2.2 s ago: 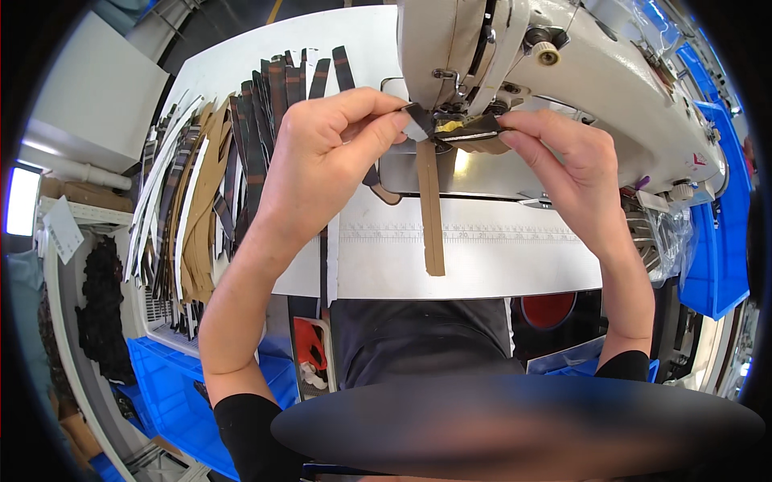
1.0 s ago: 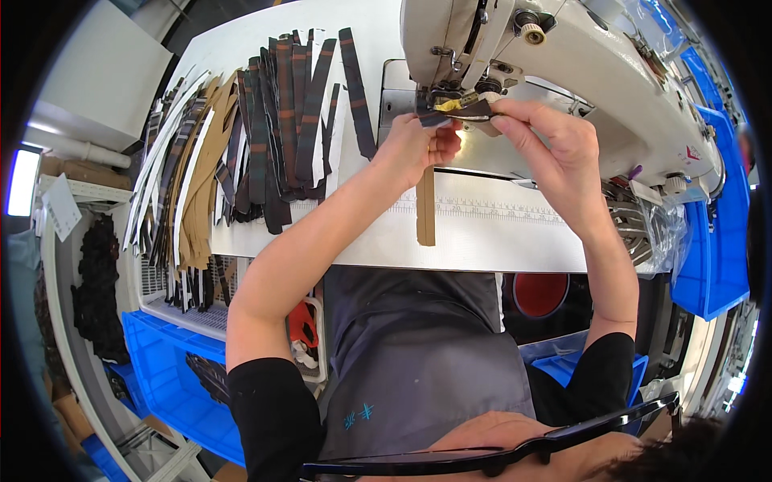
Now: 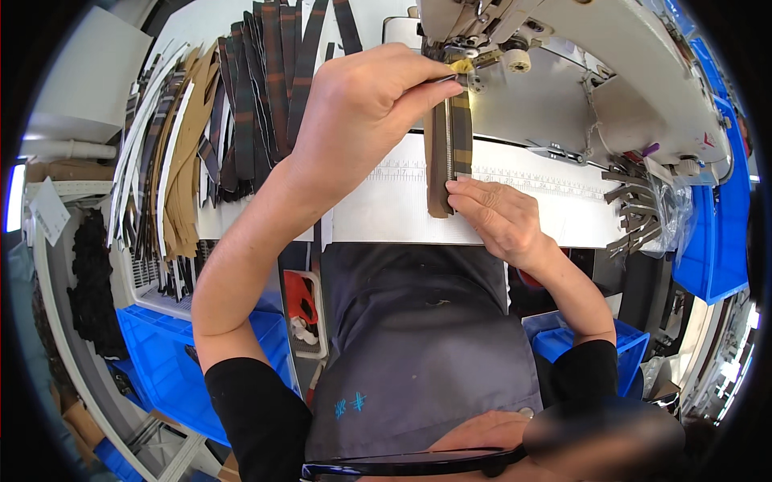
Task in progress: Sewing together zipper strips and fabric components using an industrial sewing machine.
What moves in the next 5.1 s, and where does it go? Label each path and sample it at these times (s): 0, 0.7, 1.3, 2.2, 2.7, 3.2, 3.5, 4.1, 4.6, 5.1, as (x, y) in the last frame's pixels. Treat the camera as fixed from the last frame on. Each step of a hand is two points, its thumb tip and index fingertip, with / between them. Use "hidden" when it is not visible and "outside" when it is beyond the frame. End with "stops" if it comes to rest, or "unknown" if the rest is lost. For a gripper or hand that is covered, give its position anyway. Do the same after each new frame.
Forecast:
left hand: (442, 87)/(447, 71) (419, 165)/(441, 146) (416, 218)/(432, 206) (405, 211)/(433, 202) (411, 204)/(431, 200) (422, 204)/(434, 195) (428, 207)/(432, 195) (427, 122)/(428, 103) (425, 121)/(424, 97) (424, 121)/(423, 91)
right hand: (468, 207)/(457, 193) (465, 226)/(454, 203) (475, 232)/(455, 207) (481, 221)/(458, 199) (469, 222)/(455, 201) (469, 224)/(457, 205) (473, 234)/(455, 209) (472, 243)/(448, 220) stops

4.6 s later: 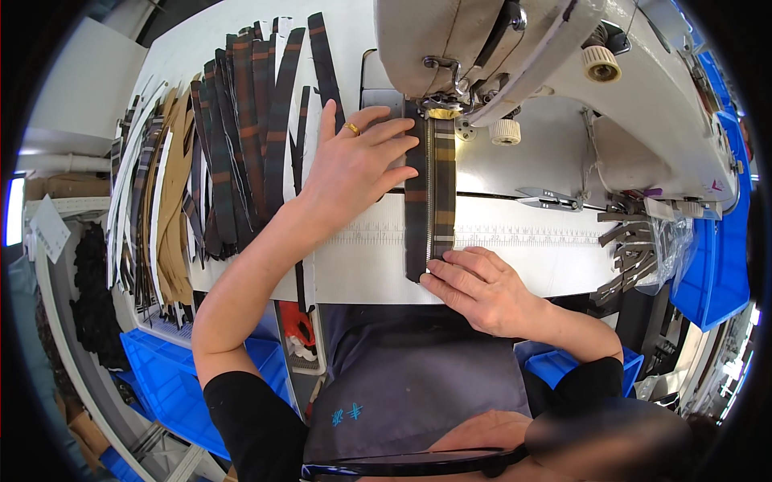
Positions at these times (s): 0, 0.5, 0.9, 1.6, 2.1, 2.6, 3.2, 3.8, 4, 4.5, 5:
plaid zipper strip with tan lining: (431, 193) (430, 192) (430, 177) (429, 150) (428, 131) (427, 123) (418, 110) (370, 76) (353, 66) (308, 41) (410, 265)
left hand: (409, 169)/(408, 142) (409, 168)/(408, 134) (411, 173)/(410, 145) (409, 174)/(411, 150) (408, 169)/(412, 144) (408, 170)/(412, 144) (410, 159)/(410, 120) (375, 49)/(369, 41) (392, 29)/(381, 22) (265, 35)/(270, 26) (389, 293)/(404, 277)
right hand: (455, 295)/(428, 277) (456, 290)/(430, 272) (459, 277)/(432, 257) (456, 242)/(432, 220) (458, 211)/(431, 186) (456, 177)/(430, 158) (449, 150)/(435, 125) (468, 193)/(457, 170) (464, 190)/(460, 172) (462, 186)/(453, 167) (449, 224)/(440, 230)

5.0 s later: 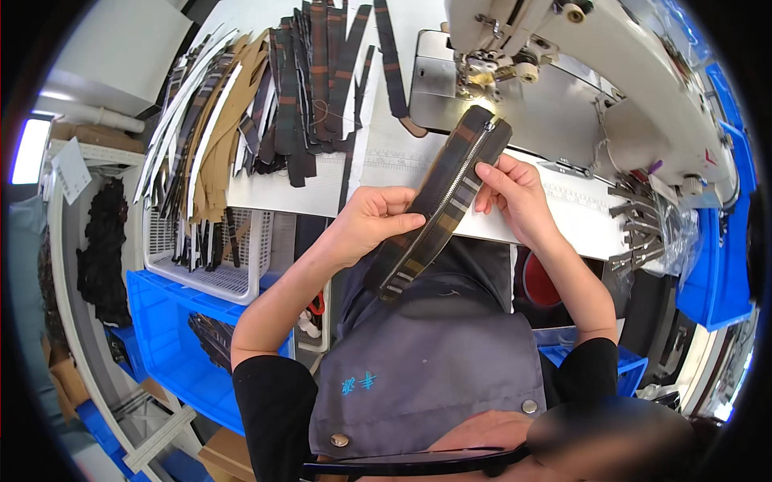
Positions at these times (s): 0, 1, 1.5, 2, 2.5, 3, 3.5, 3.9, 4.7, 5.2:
plaid zipper strip with tan lining: (444, 199) (467, 197) (464, 236) (452, 257) (451, 290) (455, 290) (436, 214) (443, 210) (443, 213) (445, 206)
metal thread snips: (564, 167) (564, 167) (564, 167) (564, 167) (564, 167) (564, 167) (564, 167) (564, 167) (551, 200) (540, 224)
left hand: (423, 220)/(437, 211) (450, 199)/(459, 201) (478, 236)/(486, 226) (455, 247)/(453, 231) (470, 283)/(469, 280) (473, 283)/(473, 276) (461, 236)/(483, 212) (477, 224)/(484, 211) (488, 201)/(485, 206) (496, 193)/(493, 194)
right hand: (481, 165)/(472, 173) (509, 177)/(493, 177) (555, 186)/(543, 188) (519, 200)/(502, 206) (527, 223)/(524, 251) (533, 214)/(538, 237) (579, 199)/(572, 211) (558, 213)/(551, 208) (560, 209)/(572, 190) (519, 234)/(537, 204)

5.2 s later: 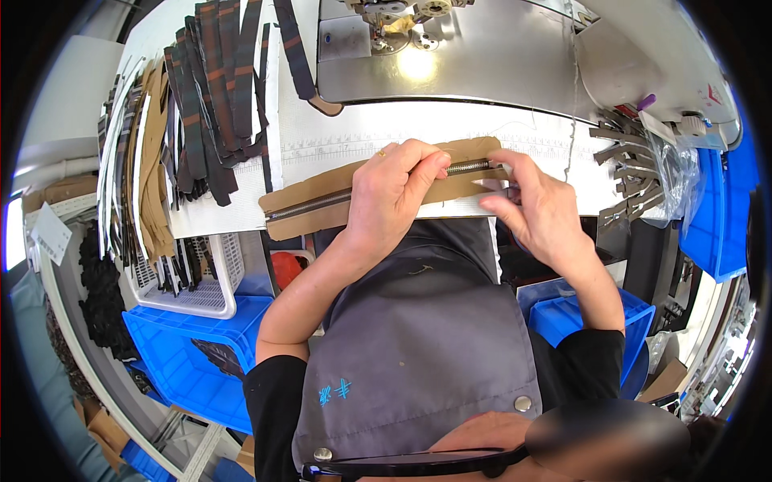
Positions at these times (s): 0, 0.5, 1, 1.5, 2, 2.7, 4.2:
metal thread snips: (504, 189) (478, 183) (471, 183) (502, 185) (505, 168) (476, 173) (465, 172)
left hand: (441, 160)/(439, 161) (434, 157)/(436, 162) (431, 157)/(436, 161) (343, 219)/(354, 192) (402, 185)/(412, 153) (429, 173)/(430, 165) (419, 151)/(422, 159)
right hand: (482, 202)/(500, 162) (471, 194)/(491, 180) (469, 193)/(486, 179) (493, 194)/(484, 152) (482, 176)/(498, 172) (469, 185)/(486, 168) (469, 179)/(485, 162)

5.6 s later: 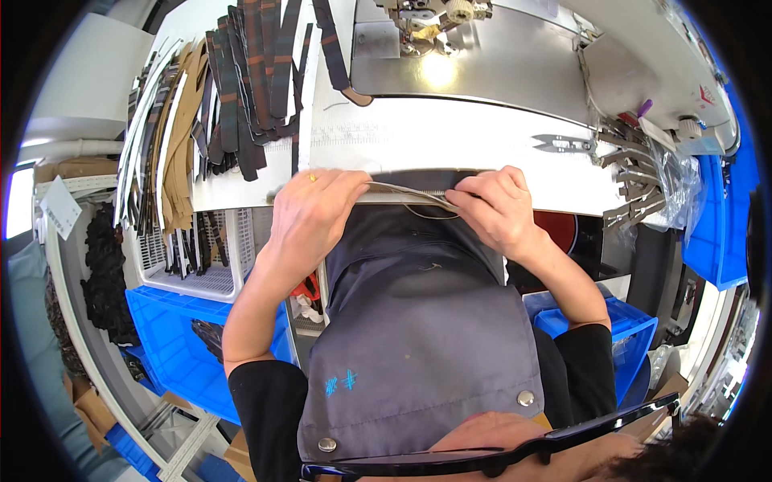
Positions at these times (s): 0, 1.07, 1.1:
right hand: (461, 199)/(454, 183) (480, 255)/(467, 223) (444, 256)/(428, 215)

